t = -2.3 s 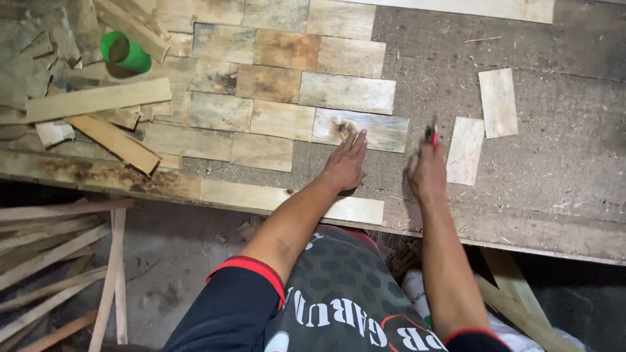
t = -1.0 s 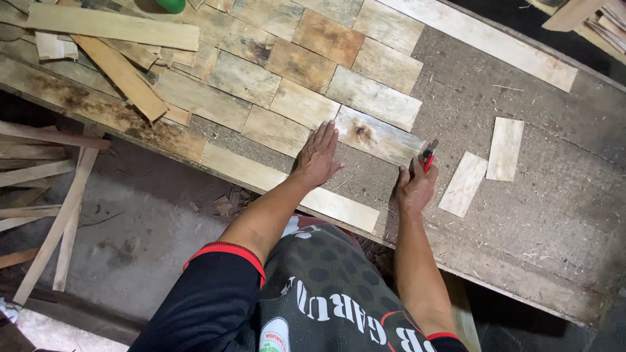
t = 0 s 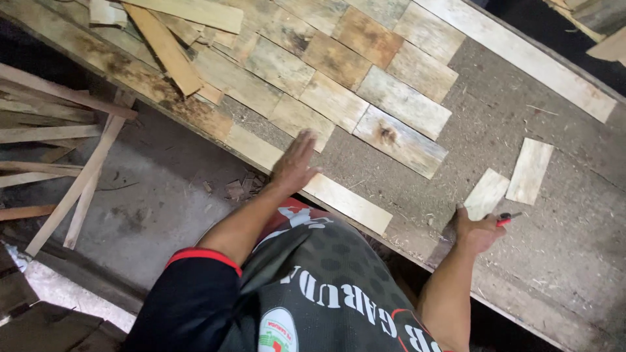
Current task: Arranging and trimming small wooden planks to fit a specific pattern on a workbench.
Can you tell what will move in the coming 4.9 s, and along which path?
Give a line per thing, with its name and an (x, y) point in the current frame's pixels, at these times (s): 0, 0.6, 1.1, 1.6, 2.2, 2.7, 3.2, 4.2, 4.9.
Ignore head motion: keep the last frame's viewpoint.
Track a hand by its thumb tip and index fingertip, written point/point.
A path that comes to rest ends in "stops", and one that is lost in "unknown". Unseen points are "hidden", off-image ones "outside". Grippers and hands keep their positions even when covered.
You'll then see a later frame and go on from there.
red utility knife: (504, 220) (502, 197) (485, 180) (345, 160) (334, 153) (334, 151) (329, 137) (403, 184) (453, 239)
small pale wooden plank: (485, 195) (476, 174) (495, 162) (523, 174) stops
gray-stained wooden plank: hidden hidden hidden hidden hidden hidden outside (348, 159) (405, 200)
left hand: (320, 170)/(313, 135) (299, 181)/(291, 150) (263, 156)/(245, 136) (177, 63)/(164, 52) outside outside outside (297, 154)/(300, 144) (329, 175)/(343, 167)
right hand: (460, 207)/(492, 217) (453, 192)/(490, 194) (446, 181)/(473, 178) (329, 182)/(337, 162) (318, 172)/(327, 156) (317, 169)/(327, 155) (313, 155)/(320, 139) (382, 188)/(391, 178) (439, 232)/(448, 227)

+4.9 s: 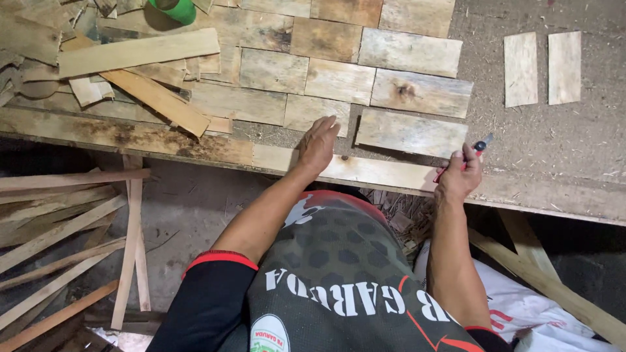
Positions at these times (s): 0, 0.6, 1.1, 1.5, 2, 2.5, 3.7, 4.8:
red utility knife: (473, 154) (462, 139) (471, 139) (460, 113) (368, 126) (341, 145) (352, 148) (346, 132)
gray-stained wooden plank: (411, 134) (401, 126) (405, 128) (387, 130) (315, 79) (308, 93) (306, 112) (328, 131)
left hand: (326, 137)/(337, 124) (331, 140)/(348, 127) (326, 136)/(344, 119) (350, 139)/(352, 121) (319, 122)/(315, 117) (310, 134)/(310, 126) (312, 148)/(316, 139) (299, 147)/(312, 146)
right hand: (457, 151)/(464, 144) (444, 141)/(450, 133) (452, 141)/(458, 133) (439, 125)/(443, 114) (354, 142)/(353, 136) (337, 150)/(336, 151) (344, 159)/(343, 158) (332, 148)/(329, 149)

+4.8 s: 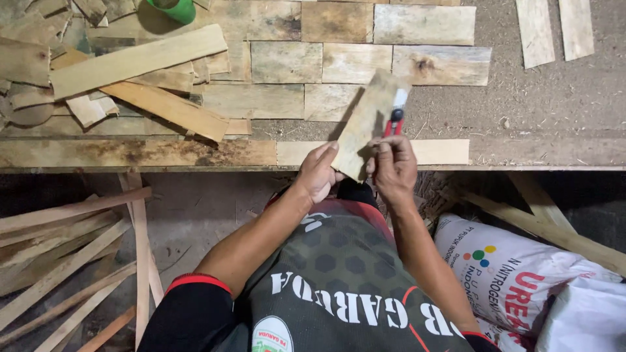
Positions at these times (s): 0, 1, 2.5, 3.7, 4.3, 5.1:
red utility knife: (394, 123) (393, 141) (382, 145) (378, 146) (378, 147) (382, 139)
gray-stained wooden plank: (370, 125) (362, 105) (352, 122) stops
left hand: (337, 145)/(348, 143) (350, 168)/(359, 134) (337, 120)/(341, 102) (343, 126)/(342, 102) (344, 127)/(342, 103) (348, 127)/(356, 98)
right hand: (381, 142)/(377, 144) (374, 156)/(376, 145) (349, 166)/(371, 147) (348, 173)/(370, 145) (348, 173)/(369, 145) (368, 157)/(371, 141)

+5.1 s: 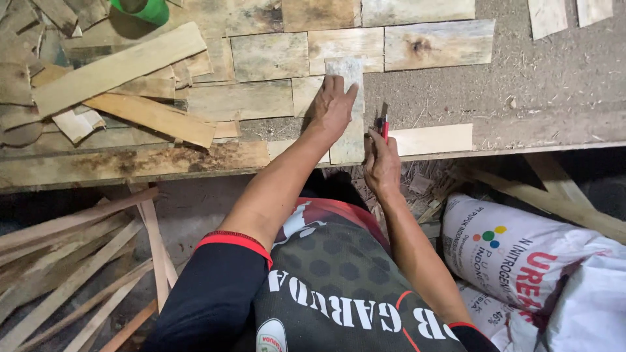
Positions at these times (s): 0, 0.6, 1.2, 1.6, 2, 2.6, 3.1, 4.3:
red utility knife: (383, 127) (360, 99) (356, 94) (361, 92) (363, 108) (364, 133) (373, 131) (365, 98)
left hand: (347, 116)/(353, 85) (346, 121)/(350, 88) (338, 108)/(346, 86) (350, 107)/(351, 86) (345, 107)/(352, 91) (349, 105)/(351, 97) (354, 120)/(353, 98) (350, 118)/(352, 91)
right hand: (370, 147)/(372, 130) (361, 108)/(363, 92) (360, 108)/(362, 89) (370, 107)/(365, 87) (375, 130)/(368, 108) (371, 155)/(368, 131) (375, 140)/(378, 126) (367, 105)/(368, 104)

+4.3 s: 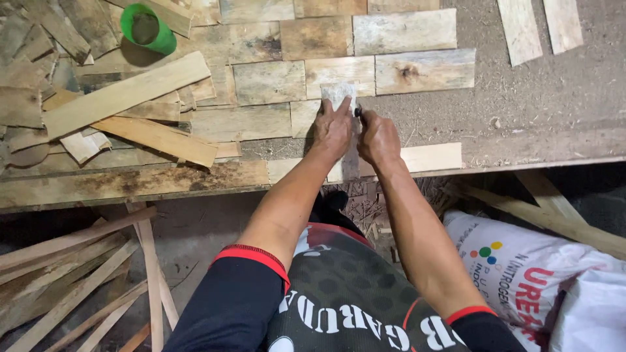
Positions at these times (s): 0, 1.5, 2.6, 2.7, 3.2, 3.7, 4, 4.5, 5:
red utility knife: (359, 113) (365, 140) (359, 131) (361, 143) (367, 129) (359, 114) (357, 109) (359, 146) (360, 114)
left hand: (345, 132)/(347, 106) (344, 123)/(348, 112) (344, 126)/(345, 115) (344, 135)/(345, 122) (346, 123)/(348, 98) (344, 124)/(347, 98) (343, 128)/(347, 108) (339, 134)/(345, 116) (344, 131)/(349, 106)
right hand: (361, 120)/(362, 119) (370, 149)/(369, 135) (370, 147)/(366, 139) (372, 156)/(365, 147) (372, 139)/(369, 130) (367, 125)/(365, 110) (365, 121)/(360, 111) (373, 159)/(365, 148) (368, 123)/(364, 108)

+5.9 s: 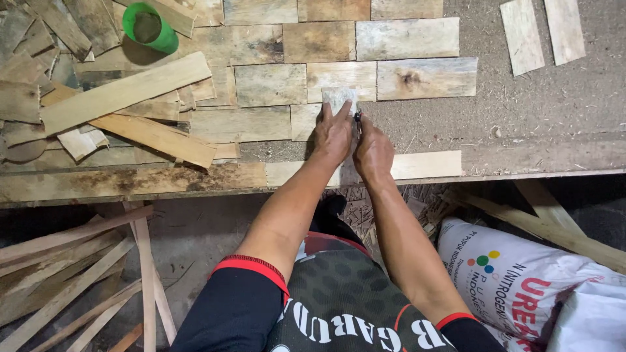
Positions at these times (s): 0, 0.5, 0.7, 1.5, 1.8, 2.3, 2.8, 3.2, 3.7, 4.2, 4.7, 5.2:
red utility knife: (358, 119) (358, 148) (363, 161) (449, 139) (449, 148) (449, 148) (449, 148) (449, 148) (449, 148) (449, 148) (449, 140) (408, 159)
gray-stained wooden plank: (341, 136) (343, 135) (343, 138) (348, 140) (344, 140) (332, 135) (331, 136) (331, 135) (329, 136) (330, 135) (320, 137) (346, 142)
left hand: (342, 134)/(349, 113) (341, 140)/(347, 119) (342, 138)/(348, 124) (347, 156)/(323, 136) (340, 153)/(332, 144) (324, 143)/(311, 130) (324, 148)/(308, 134) (326, 147)/(311, 132) (324, 147)/(308, 131) (324, 146)/(310, 130) (315, 150)/(311, 144) (350, 160)/(347, 161)
right hand: (370, 131)/(364, 116) (374, 165)/(367, 153) (370, 175)/(370, 161) (426, 149)/(457, 127) (380, 141)/(376, 124) (378, 153)/(368, 137) (371, 145)/(369, 147) (387, 172)/(389, 180) (376, 144)/(372, 146) (382, 166)/(380, 171) (437, 153)/(454, 145) (386, 163)/(392, 167)

